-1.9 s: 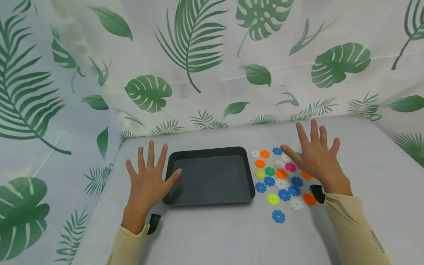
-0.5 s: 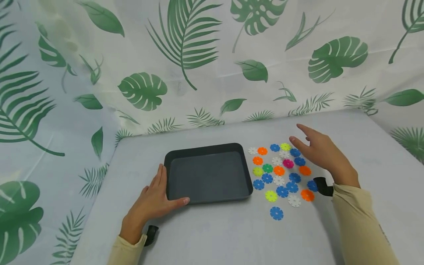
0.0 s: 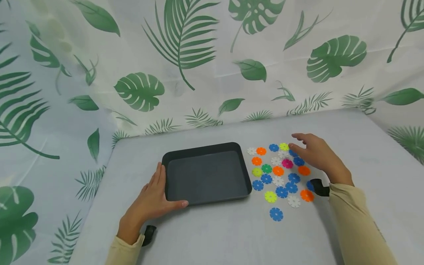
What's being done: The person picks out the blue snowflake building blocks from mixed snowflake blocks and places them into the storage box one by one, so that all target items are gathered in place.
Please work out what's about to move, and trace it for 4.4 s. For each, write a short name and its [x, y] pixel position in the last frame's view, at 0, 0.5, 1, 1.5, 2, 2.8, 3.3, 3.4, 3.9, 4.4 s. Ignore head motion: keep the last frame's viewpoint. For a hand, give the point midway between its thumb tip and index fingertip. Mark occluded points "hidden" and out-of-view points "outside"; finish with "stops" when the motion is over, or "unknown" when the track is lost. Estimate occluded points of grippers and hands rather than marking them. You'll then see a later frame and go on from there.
blue snowflake block: [293, 152] [293, 152] [293, 152] [294, 151] [295, 153] [285, 146] [272, 147] [267, 147] [248, 148] [225, 148]
right hand: [298, 143] [299, 150] [299, 152] [300, 153] [303, 153] [293, 144] [280, 144] [275, 144] [256, 144] [235, 144]

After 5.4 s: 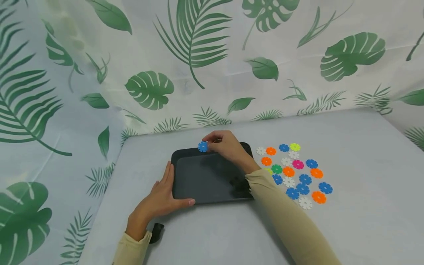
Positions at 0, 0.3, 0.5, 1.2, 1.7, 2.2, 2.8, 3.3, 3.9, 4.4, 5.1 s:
blue snowflake block: [203, 146] [196, 149] [191, 152] [184, 155] [183, 160] [182, 163] stops
right hand: [213, 144] [206, 147] [201, 149] [194, 152] [193, 156] [193, 159] [193, 161] [195, 162] [196, 155] [217, 147] [255, 132]

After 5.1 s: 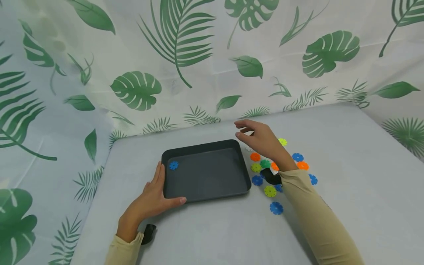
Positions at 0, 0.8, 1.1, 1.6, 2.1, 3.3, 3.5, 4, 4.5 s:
blue snowflake block: [271, 143] [271, 143] [271, 143] [271, 143] [270, 142] [257, 136] [254, 137] [244, 138] [229, 142]
right hand: [243, 129] [271, 125] [273, 131] [276, 141] [275, 143] [266, 133] [263, 133] [253, 135] [238, 139]

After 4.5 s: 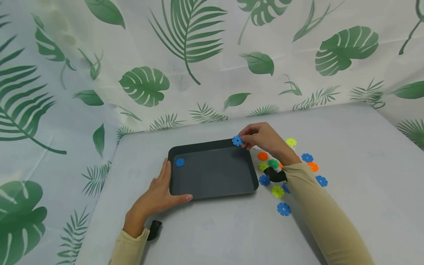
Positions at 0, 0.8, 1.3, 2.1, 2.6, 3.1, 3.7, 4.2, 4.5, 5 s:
blue snowflake block: [237, 141] [206, 145] [192, 152] [181, 161] [180, 164] [179, 170] [180, 172] stops
right hand: [246, 138] [216, 143] [202, 149] [189, 157] [189, 161] [188, 165] [188, 167] stops

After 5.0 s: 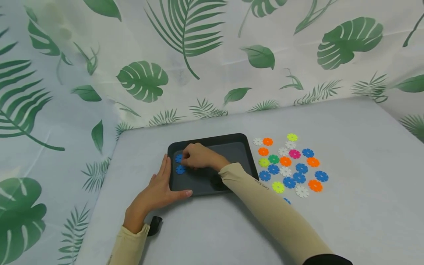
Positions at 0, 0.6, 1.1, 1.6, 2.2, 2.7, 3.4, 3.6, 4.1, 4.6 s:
right hand: [190, 164] [193, 161] [208, 155] [234, 142] [273, 131] [295, 133] [312, 148] stops

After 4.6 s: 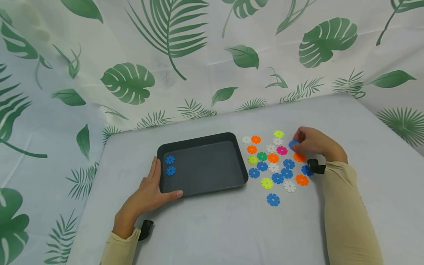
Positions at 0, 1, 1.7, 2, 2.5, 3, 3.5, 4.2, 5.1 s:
blue snowflake block: [293, 145] [277, 136] [254, 136] [244, 140] [228, 142] [209, 145] [191, 151] [179, 165] [170, 177]
right hand: [300, 145] [286, 132] [263, 133] [254, 137] [237, 138] [219, 141] [201, 147] [187, 159] [178, 172]

